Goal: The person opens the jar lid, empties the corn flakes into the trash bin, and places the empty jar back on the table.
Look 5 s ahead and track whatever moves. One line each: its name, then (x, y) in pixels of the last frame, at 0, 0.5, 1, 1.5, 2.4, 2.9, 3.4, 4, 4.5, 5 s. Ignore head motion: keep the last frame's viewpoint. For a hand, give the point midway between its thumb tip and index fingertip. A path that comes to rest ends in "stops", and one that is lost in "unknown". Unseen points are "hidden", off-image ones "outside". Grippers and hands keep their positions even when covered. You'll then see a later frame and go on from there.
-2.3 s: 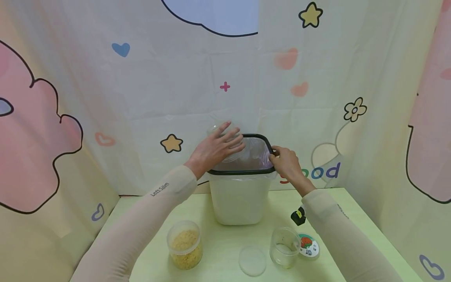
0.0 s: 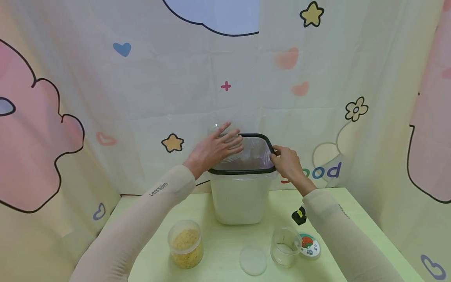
clear plastic jar, nearly empty: (227, 143) (227, 143) (227, 143) (226, 143) (219, 139) (215, 139) (216, 147) (218, 153) (217, 160) (215, 168)

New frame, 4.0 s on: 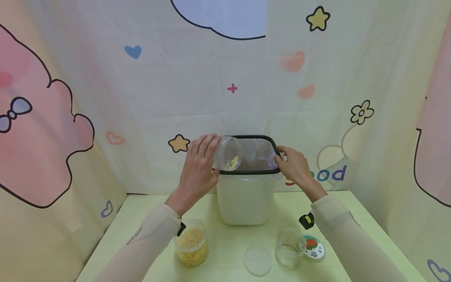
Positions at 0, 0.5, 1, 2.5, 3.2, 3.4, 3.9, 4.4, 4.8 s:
clear plastic jar, nearly empty: (224, 154) (223, 160) (221, 168) (221, 199) (217, 214) (217, 217) (221, 224) (223, 231) (224, 234)
left hand: (220, 152) (218, 158) (217, 166) (220, 196) (218, 210) (219, 213) (222, 220) (224, 227) (225, 231)
right hand: (275, 150) (272, 150) (269, 153) (260, 190) (258, 204) (257, 209) (254, 220) (254, 226) (254, 229)

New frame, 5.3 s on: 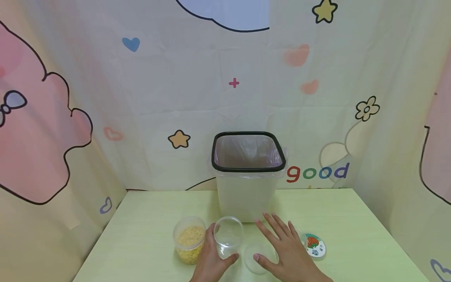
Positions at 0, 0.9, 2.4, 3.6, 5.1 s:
left hand: (228, 232) (230, 236) (230, 222) (220, 223) (186, 228)
right hand: (254, 231) (253, 233) (252, 231) (242, 228) unknown

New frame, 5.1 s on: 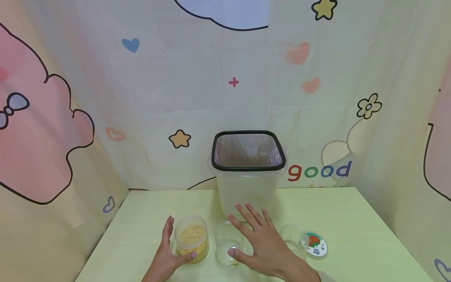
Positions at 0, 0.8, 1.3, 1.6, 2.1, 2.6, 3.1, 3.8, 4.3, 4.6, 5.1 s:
clear jar of corn flakes: (192, 240) (193, 240) (193, 240) (192, 239) (189, 234) (187, 222) (196, 214) (210, 210) (218, 208) (224, 210) (233, 212)
translucent screw lid: (191, 231) (191, 231) (191, 231) (190, 231) (188, 224) (188, 214) (198, 207) (215, 204) (226, 204) (234, 205) (243, 208)
left hand: (187, 227) (192, 231) (195, 231) (196, 230) (193, 224) (192, 214) (201, 208) (217, 203) (227, 201) (233, 204) (241, 206)

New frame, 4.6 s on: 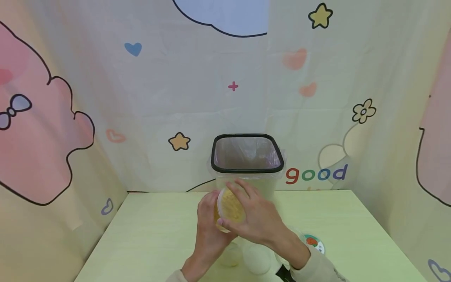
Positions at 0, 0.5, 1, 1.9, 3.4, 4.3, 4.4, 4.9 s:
clear jar of corn flakes: (224, 209) (233, 211) (239, 213) (242, 215) stops
translucent screw lid: (233, 206) (242, 208) (250, 209) (255, 212) stops
left hand: (232, 205) (240, 207) (247, 209) (248, 207) (249, 212) stops
right hand: (224, 197) (232, 198) (242, 199) (245, 205) (250, 215) (247, 199) (248, 200) (247, 204)

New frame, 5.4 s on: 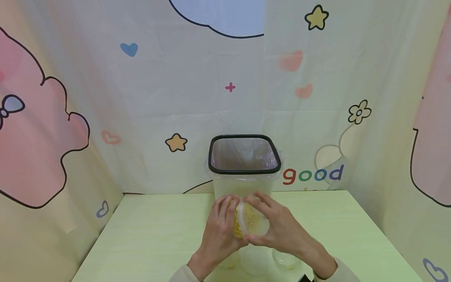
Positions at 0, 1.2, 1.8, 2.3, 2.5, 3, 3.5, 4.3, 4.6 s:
right hand: (243, 214) (248, 204) (246, 200) (243, 211) (244, 216) (244, 218) (248, 197) (244, 209) (246, 216)

